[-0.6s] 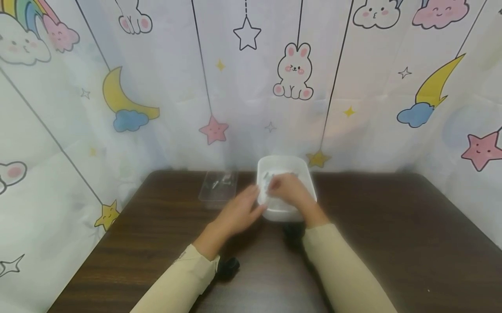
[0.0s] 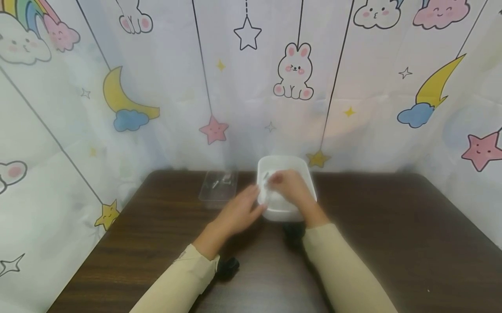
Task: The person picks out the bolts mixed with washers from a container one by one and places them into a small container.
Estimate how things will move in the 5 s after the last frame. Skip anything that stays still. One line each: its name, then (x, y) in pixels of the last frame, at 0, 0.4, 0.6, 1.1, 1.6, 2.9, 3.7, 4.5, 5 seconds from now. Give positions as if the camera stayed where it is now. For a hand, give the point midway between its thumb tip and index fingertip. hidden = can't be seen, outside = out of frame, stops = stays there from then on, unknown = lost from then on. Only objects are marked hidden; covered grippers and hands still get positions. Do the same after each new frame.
small silver bolt: (269, 182) (267, 181) (266, 180) (260, 179) (248, 183) (223, 194) hidden hidden hidden
left hand: (266, 197) (265, 195) (264, 194) (237, 181) (213, 181) (208, 188) (208, 189) unknown
right hand: (270, 183) (268, 180) (267, 179) (263, 179) (251, 182) (224, 196) stops

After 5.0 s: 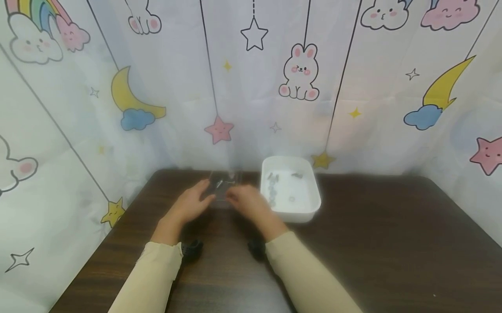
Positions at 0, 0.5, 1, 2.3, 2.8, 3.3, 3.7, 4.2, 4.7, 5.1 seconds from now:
left hand: (212, 188) (212, 188) (212, 185) (269, 194) stops
right hand: (228, 199) (227, 200) (225, 196) (265, 153) (270, 158) (278, 171) (280, 176) stops

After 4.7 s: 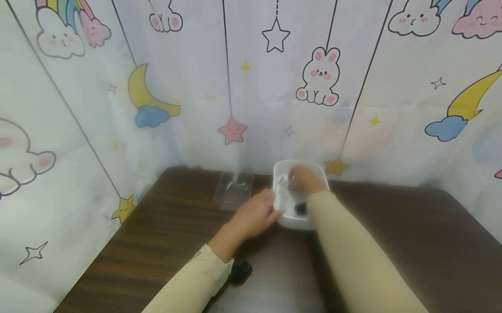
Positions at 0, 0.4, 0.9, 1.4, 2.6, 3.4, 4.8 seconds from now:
small silver bolt: (292, 177) (289, 174) (284, 168) (281, 167) (281, 170) (252, 176) (235, 188)
left hand: (281, 202) (282, 201) (283, 201) (282, 202) (276, 200) (226, 186) (224, 190)
right hand: (292, 185) (292, 183) (282, 173) (280, 169) (273, 168) (249, 177) (236, 193)

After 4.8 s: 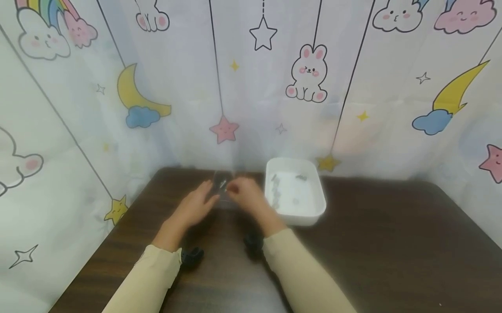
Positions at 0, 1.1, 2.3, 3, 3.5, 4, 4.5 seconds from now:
right hand: (228, 192) (223, 197) (222, 198) (222, 198) (222, 198) (225, 194) (236, 182)

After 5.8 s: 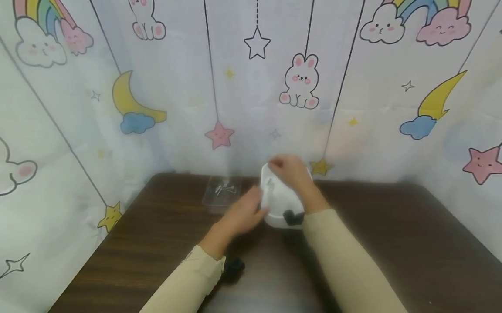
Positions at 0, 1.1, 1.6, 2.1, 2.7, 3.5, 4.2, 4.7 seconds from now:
small silver bolt: hidden hidden hidden hidden (277, 188) (277, 182) (277, 176) (276, 177)
right hand: (270, 163) (290, 191) (288, 189) (282, 193) (282, 192) (278, 186) (276, 177) (276, 179)

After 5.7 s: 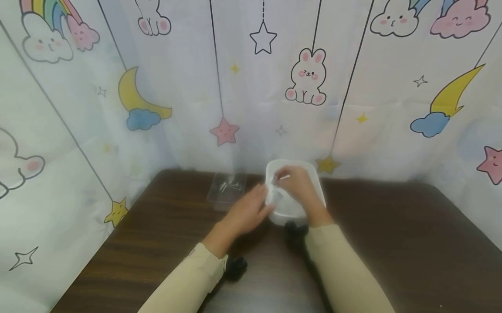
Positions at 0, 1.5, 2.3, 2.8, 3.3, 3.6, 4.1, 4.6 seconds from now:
small silver bolt: (283, 177) (253, 180) (230, 190) (226, 196) hidden hidden hidden hidden
right hand: (277, 178) (253, 181) (229, 191) (225, 197) (223, 198) (223, 199) (222, 200) (219, 199)

